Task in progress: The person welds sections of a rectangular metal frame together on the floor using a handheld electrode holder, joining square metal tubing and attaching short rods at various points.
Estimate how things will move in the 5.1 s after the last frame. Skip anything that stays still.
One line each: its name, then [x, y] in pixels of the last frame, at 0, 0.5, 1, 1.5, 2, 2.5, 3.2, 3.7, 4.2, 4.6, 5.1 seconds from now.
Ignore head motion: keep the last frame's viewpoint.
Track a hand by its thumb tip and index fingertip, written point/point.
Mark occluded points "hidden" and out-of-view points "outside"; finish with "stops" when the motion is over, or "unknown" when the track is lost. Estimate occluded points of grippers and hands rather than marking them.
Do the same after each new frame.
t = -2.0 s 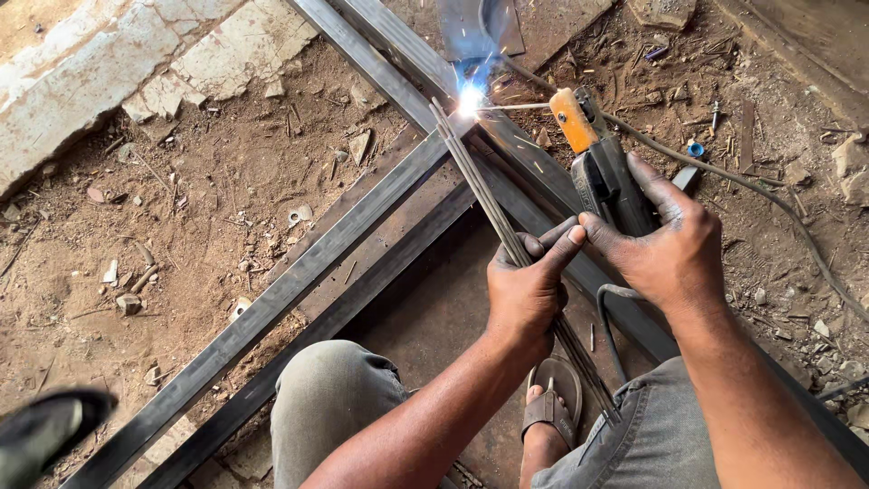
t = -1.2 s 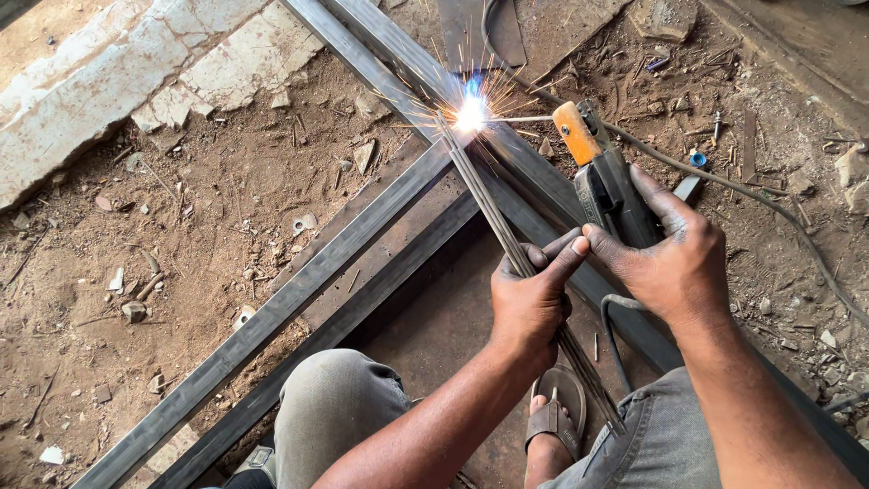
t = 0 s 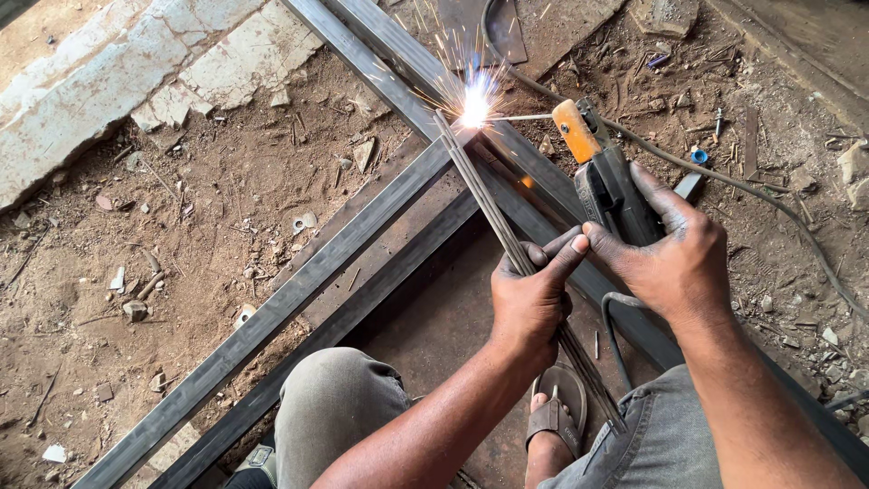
left hand: [578, 243]/[540, 262] [578, 242]/[538, 258] [576, 240]/[538, 256] [582, 239]/[542, 257] [589, 242]/[548, 255] [581, 237]/[553, 245] [577, 245]/[546, 266] [577, 242]/[545, 265] stops
right hand: [588, 236]/[637, 173] [592, 241]/[637, 176] [588, 239]/[634, 175] [593, 236]/[642, 172] [603, 231]/[660, 170] [603, 233]/[657, 172] [586, 239]/[636, 176] stops

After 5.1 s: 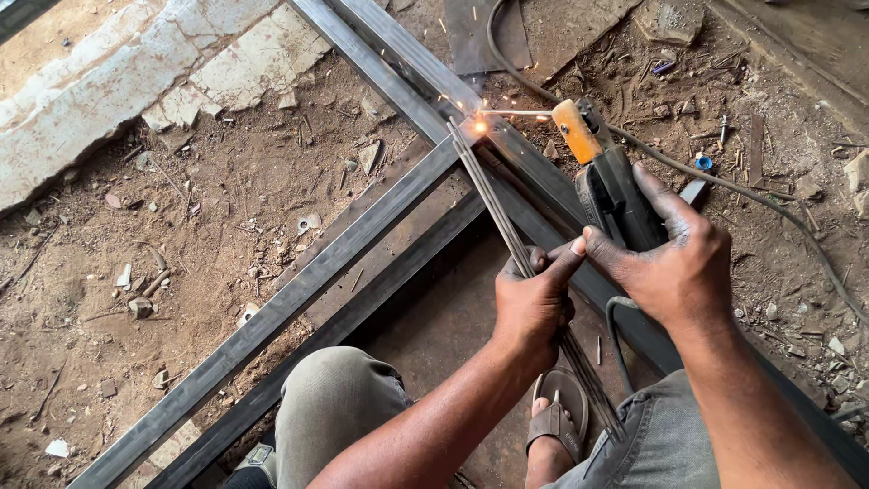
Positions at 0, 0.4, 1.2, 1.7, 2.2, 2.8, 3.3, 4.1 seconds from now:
orange and black electrode holder: [606, 177] [601, 183] [598, 178] [596, 187] [598, 184] [606, 206] [595, 209] [589, 209]
bundle of welding rods: [531, 278] [530, 279] [525, 276] [527, 284] [527, 282] [404, 211] stops
left hand: [579, 245]/[542, 269] [577, 247]/[540, 268] [575, 245]/[539, 267] [574, 250]/[539, 269] [574, 249]/[536, 268] [411, 157]/[417, 165] [387, 152]/[388, 167] [395, 155]/[398, 178]
right hand: [588, 238]/[640, 170] [586, 242]/[636, 175] [584, 239]/[631, 174] [582, 244]/[627, 179] [585, 244]/[631, 181] [606, 262]/[641, 190] [590, 264]/[623, 193] [581, 260]/[614, 186]

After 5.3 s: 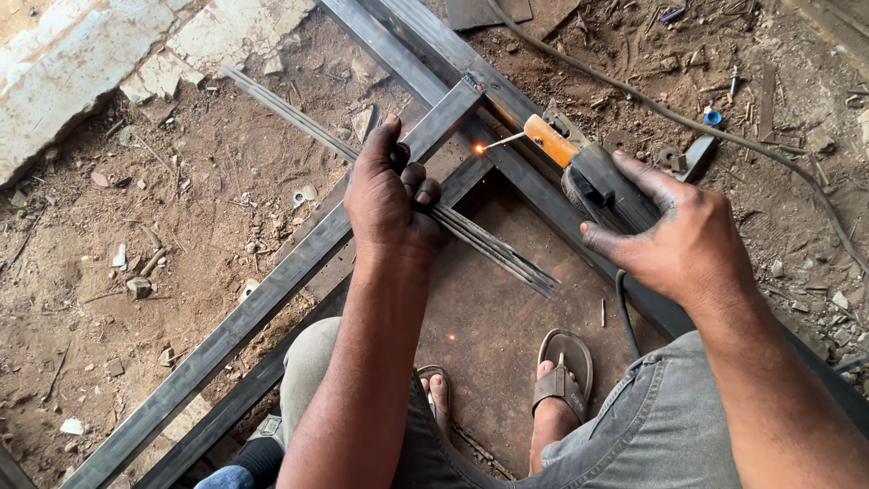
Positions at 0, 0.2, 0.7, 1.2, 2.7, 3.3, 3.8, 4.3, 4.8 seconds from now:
left hand: [384, 122]/[390, 135] [384, 121]/[391, 147] [386, 124]/[390, 137] [386, 123]/[391, 141] [389, 128]/[393, 156] [395, 129]/[397, 147] [395, 130]/[396, 148] [396, 133]/[398, 158] [393, 133]/[396, 147]

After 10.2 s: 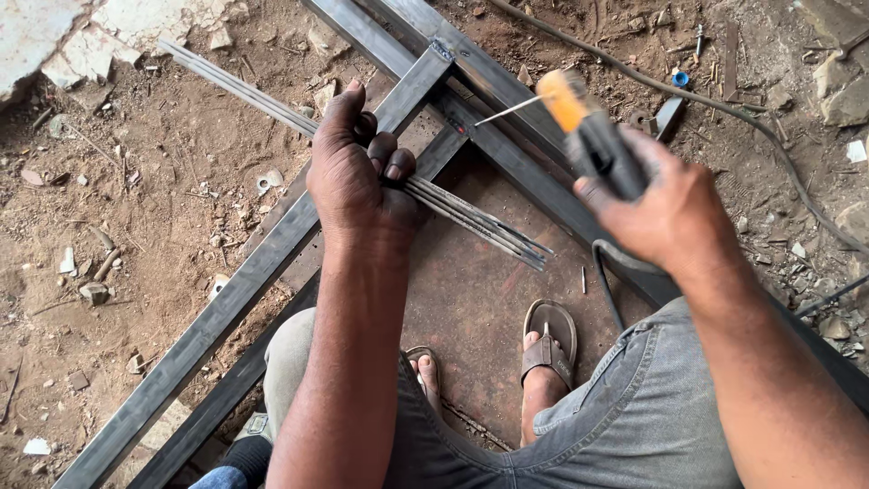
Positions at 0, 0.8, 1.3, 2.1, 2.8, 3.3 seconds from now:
orange and black electrode holder: [597, 140] [568, 149] [565, 150] [572, 147] [566, 151] [568, 157]
left hand: [346, 87]/[350, 109] [349, 92]/[352, 112] [347, 97]/[352, 124] [351, 94]/[354, 114] [355, 94]/[360, 120] [361, 98]/[364, 118]
right hand: [579, 196]/[625, 126] [568, 216]/[598, 129] [565, 215]/[593, 131] [575, 213]/[602, 131] [566, 213]/[595, 128] [568, 216]/[595, 132]

